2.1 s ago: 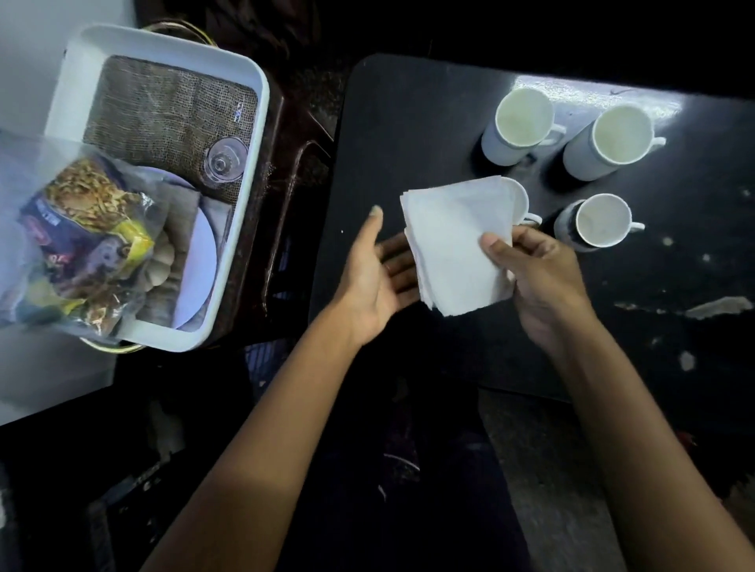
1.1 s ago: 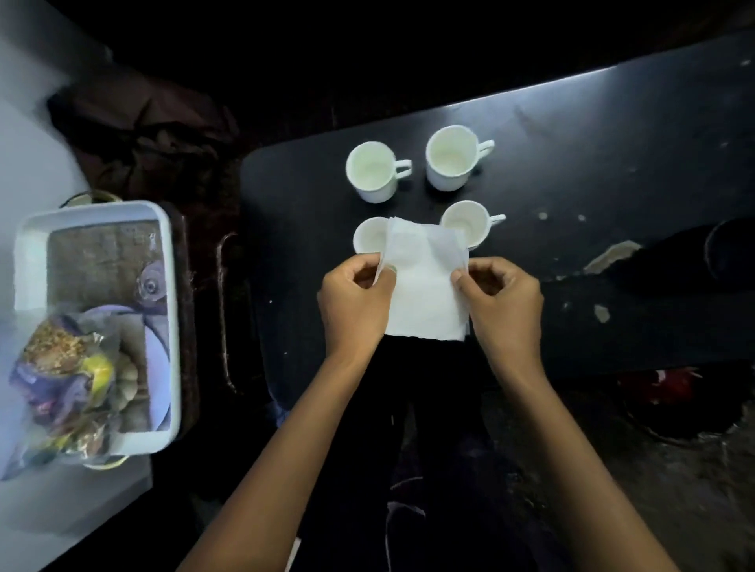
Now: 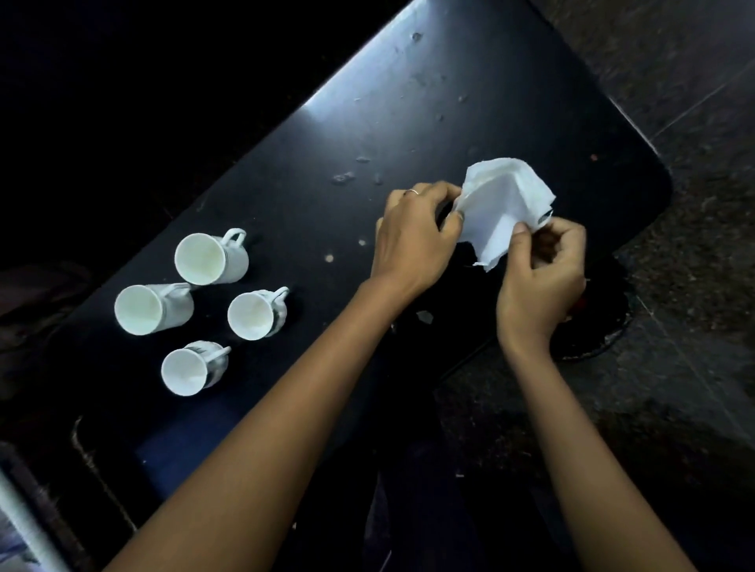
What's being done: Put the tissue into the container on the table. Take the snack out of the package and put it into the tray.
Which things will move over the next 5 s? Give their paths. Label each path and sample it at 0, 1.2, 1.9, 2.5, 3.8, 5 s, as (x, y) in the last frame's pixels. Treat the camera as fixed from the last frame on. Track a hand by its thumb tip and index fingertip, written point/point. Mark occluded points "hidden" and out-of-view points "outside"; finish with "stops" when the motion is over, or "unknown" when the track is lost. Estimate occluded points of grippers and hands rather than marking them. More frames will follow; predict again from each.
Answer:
white tissue stack: (501, 209) (467, 215) (276, 206) (230, 208) (118, 368) (118, 368)
black cylindrical container: hidden (461, 243) (293, 222) (252, 220) (189, 320) (189, 320)
left hand: (455, 212)/(463, 198) (469, 288)/(440, 238) (327, 249)/(274, 216) (289, 246)/(238, 206) (150, 490)/(107, 465) outside
right hand: (528, 224)/(537, 220) (504, 222)/(508, 198) (347, 209)/(349, 194) (305, 204)/(291, 196) (159, 464)/(139, 422) outside

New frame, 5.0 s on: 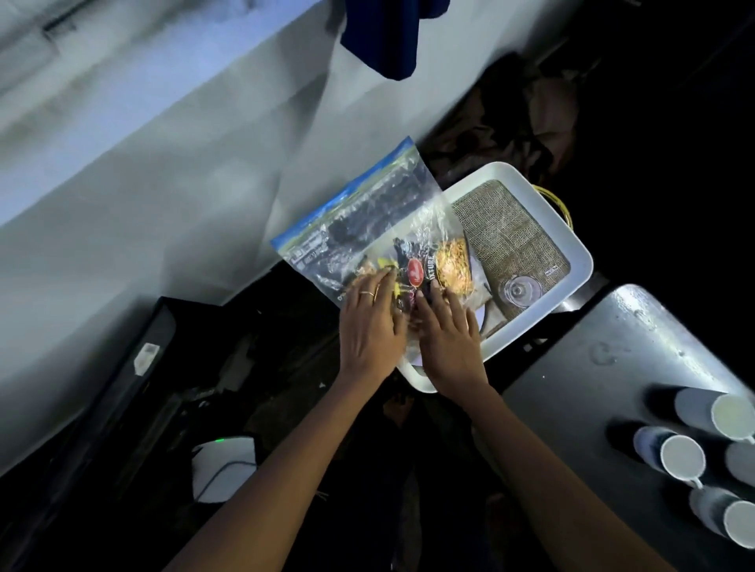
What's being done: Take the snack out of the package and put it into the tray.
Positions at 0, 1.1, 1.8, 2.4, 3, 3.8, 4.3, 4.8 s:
clear zip bag with blue seal: (377, 242) (469, 310) (526, 373) (526, 416) (519, 423) (511, 431) (518, 406) (509, 408)
dark snack mixture packet: (434, 267) hidden hidden hidden hidden hidden (527, 325) (525, 329)
left hand: (396, 308)/(390, 268) (463, 281)/(457, 264) (555, 322)/(545, 303) (567, 328)/(556, 330) (569, 335)/(552, 342) (553, 325)/(552, 321) (502, 320)/(498, 327) (514, 332)/(509, 339)
right hand: (425, 335)/(420, 291) (534, 269)/(515, 270) (567, 307)/(556, 312) (575, 332)/(564, 335) (572, 340)/(567, 345) (540, 354)/(539, 360) (565, 359)/(572, 369) (497, 374)/(496, 375)

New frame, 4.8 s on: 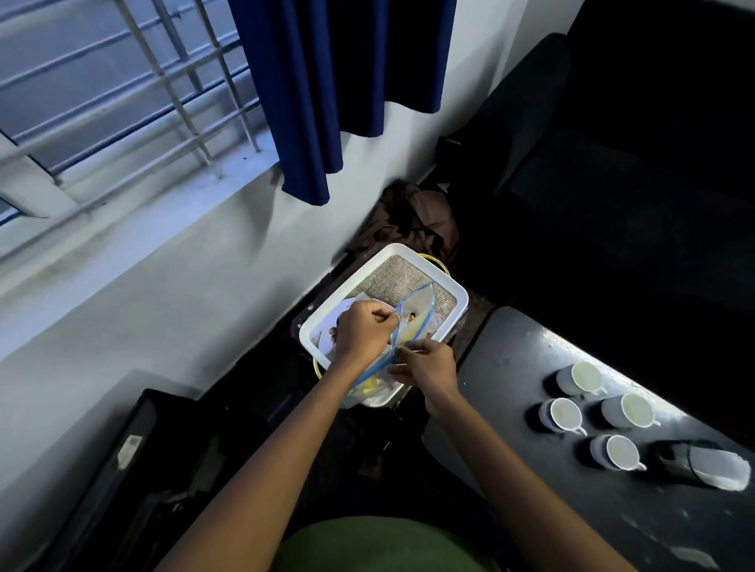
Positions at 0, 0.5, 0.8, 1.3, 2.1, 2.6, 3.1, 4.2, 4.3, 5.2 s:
clear zip bag with blue seal: (395, 350) (395, 348) (396, 344) (405, 340) (393, 340) (384, 345) (400, 354) (393, 365) (390, 363) (353, 345)
dark snack mixture packet: (412, 325) (411, 328) (407, 329) (410, 330) (400, 336) hidden hidden hidden (405, 350) (442, 291)
yellow Zoff snack packet: hidden (375, 386) (378, 382) (377, 364) (376, 336) (352, 326) (378, 330) (378, 335) (377, 334) (353, 330)
green and white snack packet: hidden hidden hidden hidden hidden (331, 370) (367, 374) (359, 379) (357, 378) (328, 365)
left hand: (397, 319)/(395, 324) (372, 330)/(373, 340) (373, 322)/(376, 333) (396, 351)/(389, 357) (342, 320)/(347, 330) (407, 335)/(401, 338) (364, 345)/(364, 340) (335, 351)/(334, 360) (332, 352)/(332, 355) (294, 351)/(292, 353)
right hand: (397, 349)/(398, 351) (415, 341)/(413, 343) (409, 335)/(414, 342) (397, 356)/(395, 359) (440, 358)/(437, 356) (438, 368)/(438, 365) (432, 368)/(426, 365) unknown

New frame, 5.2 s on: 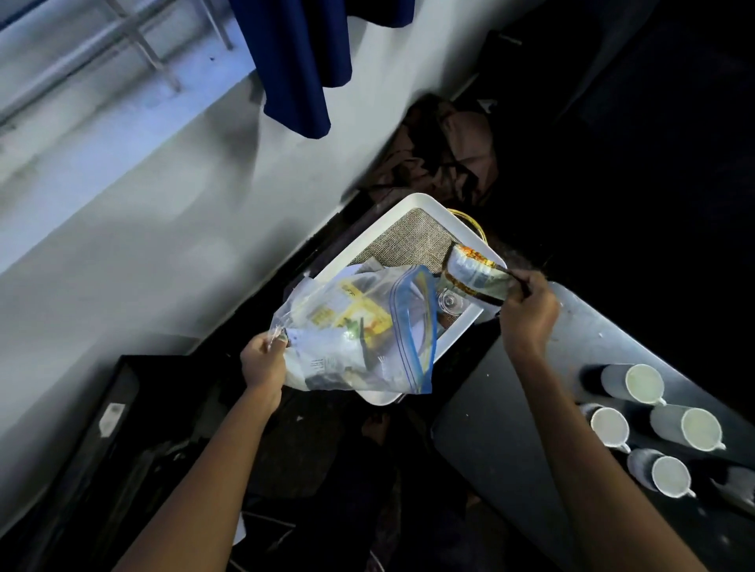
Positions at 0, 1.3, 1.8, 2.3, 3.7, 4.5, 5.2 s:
clear zip bag with blue seal: (356, 330) (358, 334) (360, 337) (364, 344) (313, 315) (323, 319) (342, 340)
dark snack mixture packet: (478, 275) (461, 263) stops
yellow Zoff snack packet: (357, 311) (355, 311) (356, 312) (373, 311) (407, 316) (417, 302) (417, 302)
green and white snack packet: (324, 354) (326, 357) (331, 364) (336, 372) (293, 347) (300, 349) (329, 358)
left hand: (282, 337)/(281, 337) (281, 337)/(279, 338) (289, 344)/(292, 344) (291, 353)/(294, 349) (243, 349)/(240, 341) (257, 349)/(262, 344) (276, 337)/(283, 340)
right hand: (519, 285)/(510, 274) (446, 293)/(447, 273) unknown

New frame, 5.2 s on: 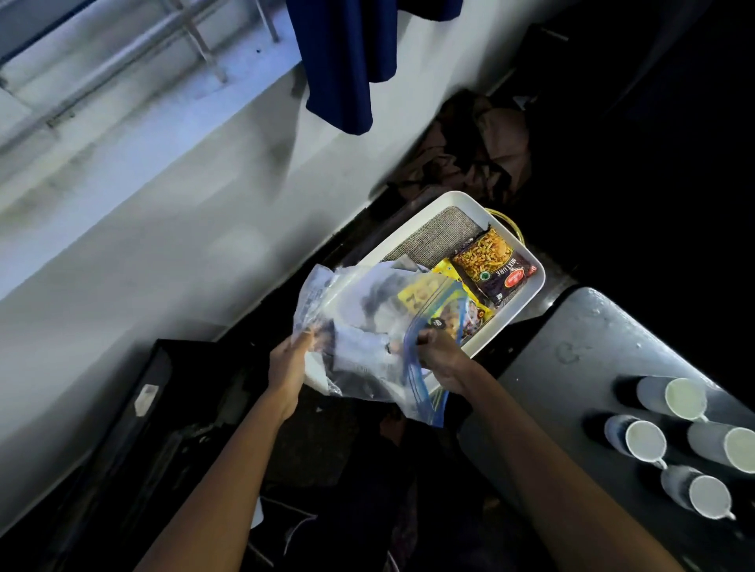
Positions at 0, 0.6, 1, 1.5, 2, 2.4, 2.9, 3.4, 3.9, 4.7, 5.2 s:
clear zip bag with blue seal: (375, 336) (272, 333) (285, 333) (313, 326) (369, 354) (388, 391) (466, 421) (508, 471) (486, 439) outside outside
green and white snack packet: (363, 354) (410, 306) (398, 348) (403, 365) stops
left hand: (311, 330)/(317, 333) (226, 372)/(231, 366) (239, 372)/(246, 368) (258, 354)/(268, 344) (349, 301)/(389, 309) (377, 314)/(389, 328) (469, 418)/(436, 283) (460, 388)/(455, 360) (441, 358)/(445, 338) (615, 473)/(620, 371) outside
right hand: (394, 352)/(401, 349) (428, 318)/(438, 305) (405, 397)/(406, 359) (371, 369)/(408, 310) (371, 378)/(405, 307) (413, 380)/(413, 340) (486, 389)/(476, 364) (501, 397)/(488, 392) (440, 452)/(502, 323) (643, 487)/(638, 430) outside

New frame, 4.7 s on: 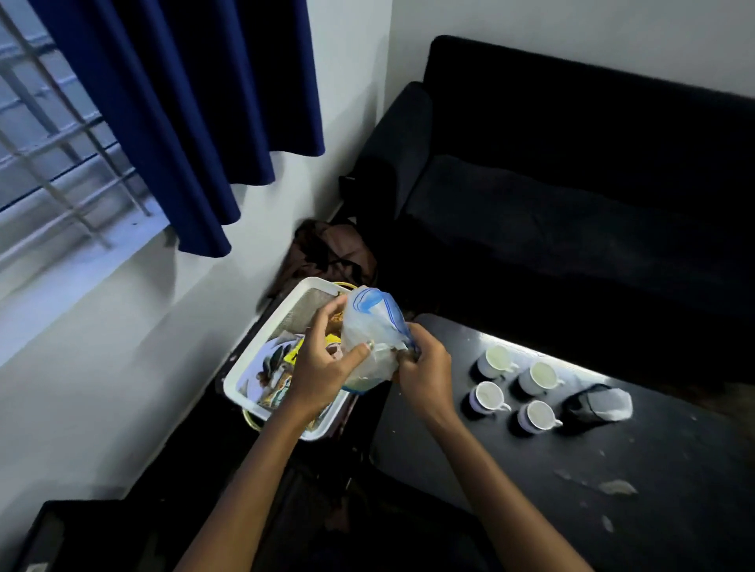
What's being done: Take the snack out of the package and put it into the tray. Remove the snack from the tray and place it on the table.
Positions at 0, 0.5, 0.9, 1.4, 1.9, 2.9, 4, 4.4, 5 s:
clear zip bag with blue seal: (375, 337) (601, 399) outside outside outside outside outside hidden hidden
left hand: (370, 346)/(351, 299) (540, 398)/(518, 340) (725, 461)/(720, 399) outside outside outside outside/(702, 519) (579, 477)/(563, 427) (431, 422)/(403, 387)
right hand: (402, 360)/(387, 332) (570, 409)/(556, 370) (747, 478)/outside outside outside outside outside (615, 493)/(633, 465) (460, 414)/(466, 382)

